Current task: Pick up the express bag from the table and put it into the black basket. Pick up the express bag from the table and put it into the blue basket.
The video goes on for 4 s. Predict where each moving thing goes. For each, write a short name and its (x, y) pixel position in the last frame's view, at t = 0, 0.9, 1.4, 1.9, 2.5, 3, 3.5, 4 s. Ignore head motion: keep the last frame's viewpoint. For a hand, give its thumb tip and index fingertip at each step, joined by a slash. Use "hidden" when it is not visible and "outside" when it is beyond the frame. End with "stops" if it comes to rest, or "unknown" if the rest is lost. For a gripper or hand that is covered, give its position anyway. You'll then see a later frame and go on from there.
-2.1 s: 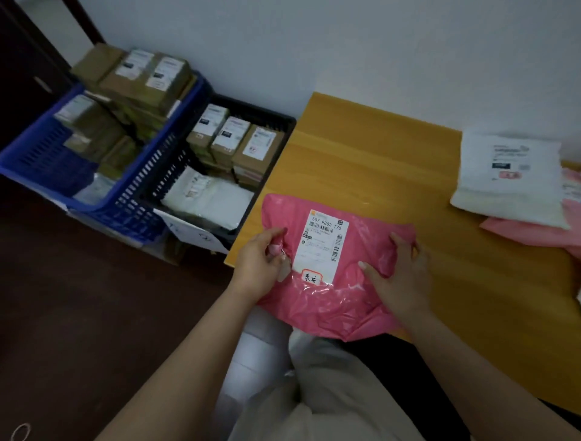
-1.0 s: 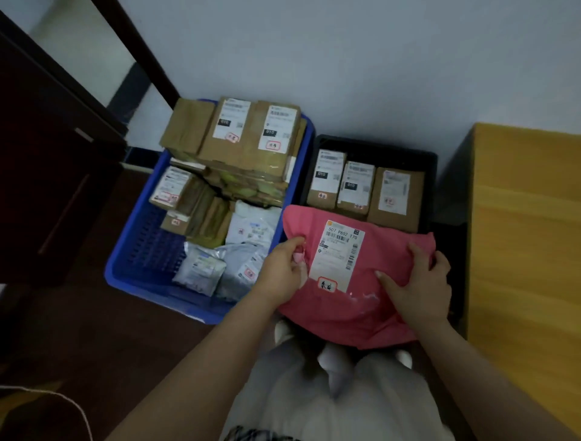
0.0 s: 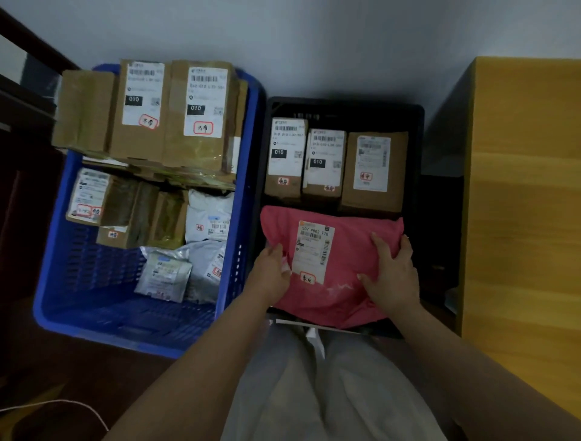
hot pink express bag: (330, 264) (323, 273) (343, 281) stops
left hand: (287, 268)/(285, 247) (289, 286)/(284, 248) (436, 338)/(456, 268) unknown
right hand: (358, 274)/(376, 234) (356, 305)/(378, 266) (491, 354)/(548, 303) unknown

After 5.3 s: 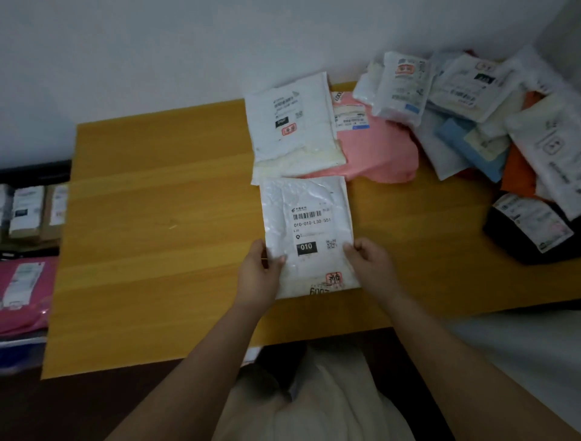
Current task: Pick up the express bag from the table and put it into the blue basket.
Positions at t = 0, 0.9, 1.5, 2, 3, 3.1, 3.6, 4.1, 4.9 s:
white express bag marked 010: (308, 236) (28, 311) outside outside outside outside outside stops
left hand: (282, 255)/(275, 255) outside outside outside outside outside outside outside unknown
right hand: (344, 245)/(347, 258) (51, 307)/(60, 320) outside/(5, 269) outside outside outside outside outside unknown

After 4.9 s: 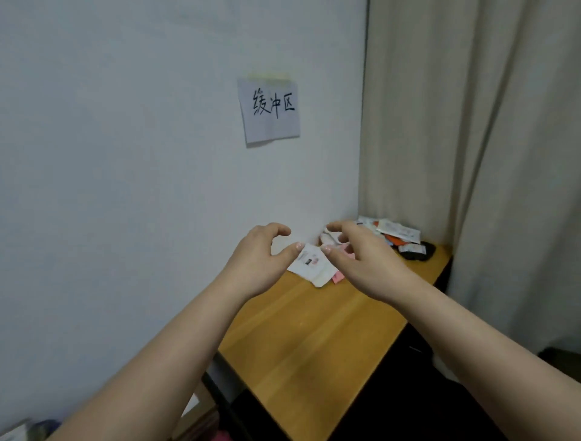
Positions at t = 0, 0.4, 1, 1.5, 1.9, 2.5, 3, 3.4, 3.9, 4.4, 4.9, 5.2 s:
large white express bag marked 060: (313, 265) (313, 265) (313, 265) (313, 265) (313, 265) (317, 263) (320, 261) (317, 292) (302, 365) (231, 413) outside outside
left hand: (300, 240)/(292, 226) (373, 209)/(354, 192) (359, 210)/(348, 203) (326, 232)/(314, 227) (329, 250)/(314, 248) (317, 266)/(302, 273) (314, 272)/(300, 262) (316, 313)/(296, 298) (310, 419)/(281, 403) outside outside outside
right hand: (322, 242)/(325, 221) (409, 216)/(406, 200) (379, 212)/(375, 204) (347, 229)/(344, 224) (338, 242)/(335, 240) (331, 257)/(328, 252) (336, 262)/(324, 250) (338, 295)/(319, 278) (326, 357)/(297, 331) (260, 407)/(234, 383) outside/(182, 419) outside

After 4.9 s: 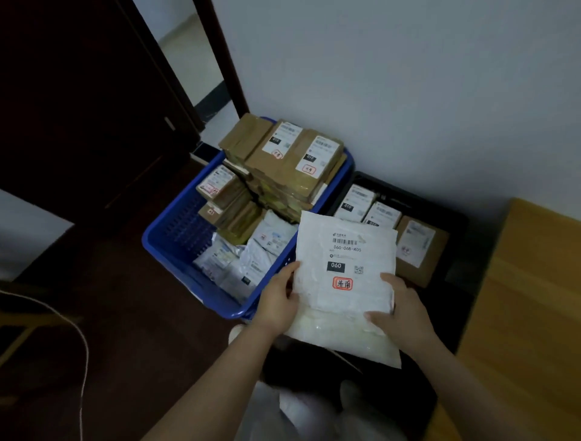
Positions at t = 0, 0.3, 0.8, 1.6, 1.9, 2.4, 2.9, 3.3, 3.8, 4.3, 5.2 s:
large white express bag marked 060: (345, 286) (272, 255) (237, 247) (242, 251) (253, 251) stops
left hand: (292, 295)/(299, 263) (224, 249)/(237, 229) (201, 242)/(212, 229) (221, 243)/(226, 230) (219, 219)/(226, 206) (235, 165)/(254, 152) (309, 329)/(362, 302) unknown
right hand: (365, 315)/(381, 275) (278, 274)/(297, 249) (229, 269)/(250, 248) (244, 267)/(256, 258) (237, 235)/(257, 226) (249, 190)/(286, 178) (310, 376)/(419, 389) unknown

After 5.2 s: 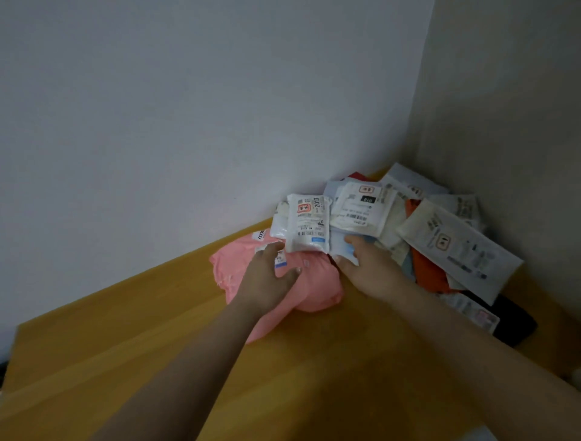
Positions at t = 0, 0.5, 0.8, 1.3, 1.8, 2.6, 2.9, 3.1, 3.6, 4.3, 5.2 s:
small white express bag marked 2013: (308, 223) (309, 222) (310, 230) (253, 319) outside outside outside outside outside outside outside
left hand: (298, 267)/(282, 242) (298, 233)/(278, 223) (302, 236)/(294, 236) (230, 302)/(218, 272) outside outside outside outside outside outside outside
right hand: (333, 254)/(345, 234) (321, 233)/(326, 222) (318, 240)/(321, 228) (243, 324)/(236, 292) outside outside outside outside outside outside outside

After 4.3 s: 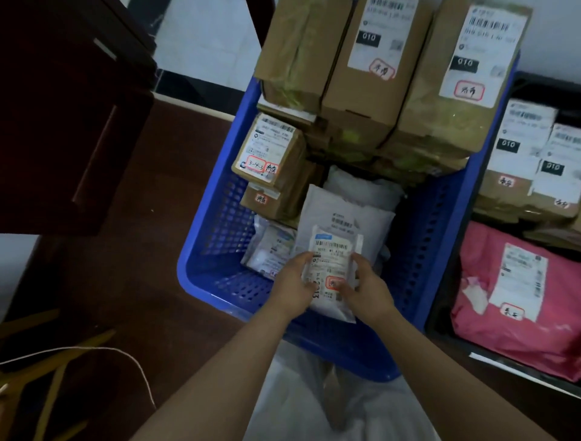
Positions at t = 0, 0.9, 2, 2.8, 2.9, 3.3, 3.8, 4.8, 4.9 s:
small white express bag marked 2013: (330, 271) (269, 239) hidden hidden hidden hidden hidden hidden hidden
left hand: (311, 282)/(310, 253) (271, 261)/(264, 236) unknown
right hand: (335, 280)/(353, 251) (301, 274)/(314, 247) unknown

